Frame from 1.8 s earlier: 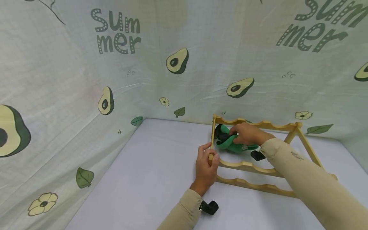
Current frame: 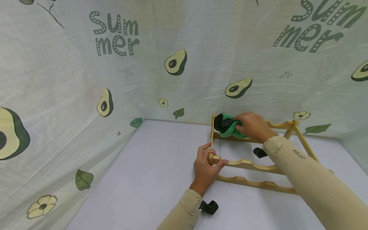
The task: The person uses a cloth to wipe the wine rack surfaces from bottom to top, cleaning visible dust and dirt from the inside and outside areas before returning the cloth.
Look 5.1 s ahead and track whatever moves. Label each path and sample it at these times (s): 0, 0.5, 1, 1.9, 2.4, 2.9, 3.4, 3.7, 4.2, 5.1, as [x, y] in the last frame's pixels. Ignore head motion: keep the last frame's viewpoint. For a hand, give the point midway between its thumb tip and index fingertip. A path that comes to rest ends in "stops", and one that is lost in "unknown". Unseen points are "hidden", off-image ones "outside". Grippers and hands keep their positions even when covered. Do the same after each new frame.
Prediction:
green and black cleaning cloth: [228, 126] [235, 126] [244, 126] [259, 126] [270, 123] [277, 123] [282, 130] [279, 130] [273, 127] [265, 129]
right hand: [239, 124] [246, 124] [255, 124] [273, 123] [290, 122] [295, 126] [296, 129] [290, 131] [280, 124] [272, 123]

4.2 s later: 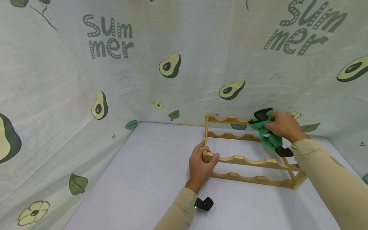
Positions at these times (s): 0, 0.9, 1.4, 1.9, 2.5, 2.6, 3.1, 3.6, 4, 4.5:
green and black cleaning cloth: [265, 127] [257, 129] [253, 129] [242, 128] [240, 127] [241, 127] [240, 127] [236, 125] [234, 125] [230, 125]
right hand: [272, 124] [264, 123] [256, 124] [245, 124] [243, 123] [242, 123] [242, 123] [238, 122] [236, 121] [232, 121]

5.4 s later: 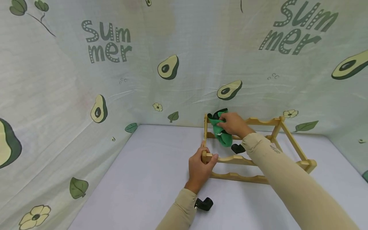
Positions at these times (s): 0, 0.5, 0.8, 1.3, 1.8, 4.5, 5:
green and black cleaning cloth: [220, 127] [219, 128] [220, 128] [229, 126] [244, 119] [341, 159] hidden
left hand: [215, 155] [216, 156] [216, 155] [216, 155] [216, 154] [216, 147] [215, 146]
right hand: [221, 124] [221, 125] [222, 126] [232, 122] [250, 114] [362, 162] unknown

